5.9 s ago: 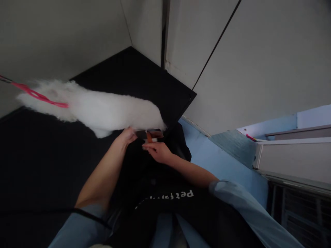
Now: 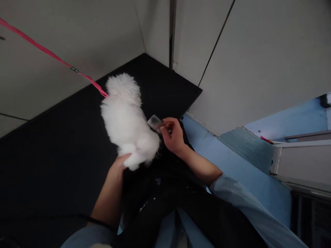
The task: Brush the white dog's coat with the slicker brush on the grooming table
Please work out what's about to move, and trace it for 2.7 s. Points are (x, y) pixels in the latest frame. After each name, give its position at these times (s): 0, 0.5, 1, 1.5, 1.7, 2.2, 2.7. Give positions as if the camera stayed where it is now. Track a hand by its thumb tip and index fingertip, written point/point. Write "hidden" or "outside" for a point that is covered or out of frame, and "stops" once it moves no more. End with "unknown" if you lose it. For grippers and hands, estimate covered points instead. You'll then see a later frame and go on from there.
slicker brush with wooden handle: (157, 125) (153, 129) (144, 143) (144, 145) (145, 136) (152, 111) (155, 118)
right hand: (156, 134)/(157, 129) (154, 132)/(155, 128) (148, 133)/(149, 130) (149, 131)/(150, 127) (147, 129)/(148, 125) (150, 117)/(151, 113) (154, 119)/(155, 116)

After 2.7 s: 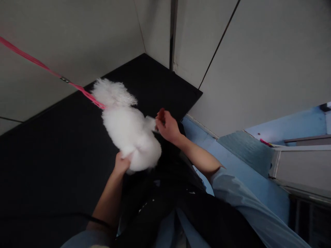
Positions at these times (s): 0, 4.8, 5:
slicker brush with wooden handle: (154, 123) (146, 149) (157, 141)
right hand: (154, 123)/(154, 120) (151, 147)/(151, 142) (157, 147)/(158, 142)

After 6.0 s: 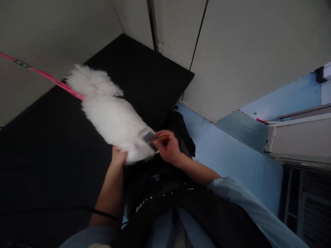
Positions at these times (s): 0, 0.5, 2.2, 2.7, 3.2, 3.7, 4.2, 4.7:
slicker brush with wooden handle: (152, 139) (147, 140) (139, 148) (158, 129) (149, 135) (141, 144) (164, 117) (146, 154)
right hand: (154, 140)/(158, 136) (151, 137)/(154, 133) (151, 139)/(154, 135) (155, 138)/(158, 133) (151, 133)/(154, 129) (148, 132)/(149, 127) (163, 118)/(166, 116) (144, 164)/(150, 160)

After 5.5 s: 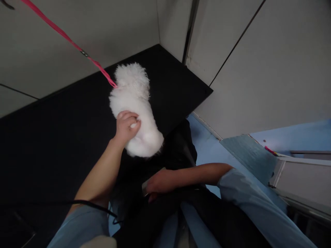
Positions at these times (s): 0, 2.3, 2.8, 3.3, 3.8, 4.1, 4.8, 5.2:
slicker brush with wooden handle: (151, 186) (137, 142) (176, 113) (142, 109) (141, 115) (140, 116) (147, 95) (145, 118)
small fluffy white dog: (134, 112) (129, 117) (137, 119) (128, 115) (127, 115) stops
left hand: (141, 121)/(134, 126) (122, 127)/(119, 132) (146, 115)/(120, 103) (140, 125)/(135, 124) (140, 126)/(135, 124) (140, 127)/(134, 125) (141, 127)/(135, 124) (140, 128)/(136, 127)
right hand: (146, 190)/(150, 184) (138, 162)/(143, 158) (169, 115)/(168, 113) (145, 103)/(146, 103) (142, 99)/(146, 100) (140, 100)/(144, 101) (145, 101)/(148, 102) (144, 107)/(147, 106)

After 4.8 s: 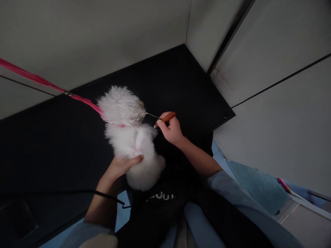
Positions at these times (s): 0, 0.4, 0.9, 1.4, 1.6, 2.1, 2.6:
slicker brush with wooden handle: (156, 120) (148, 145) (148, 145) (145, 142) (144, 135) (144, 126) (145, 124)
left hand: (142, 155)/(138, 145) (141, 155)/(138, 150) (140, 154)/(138, 151) stops
right hand: (152, 128)/(155, 128) (150, 132)/(154, 130) (150, 133)/(154, 130) (145, 132)/(148, 129) stops

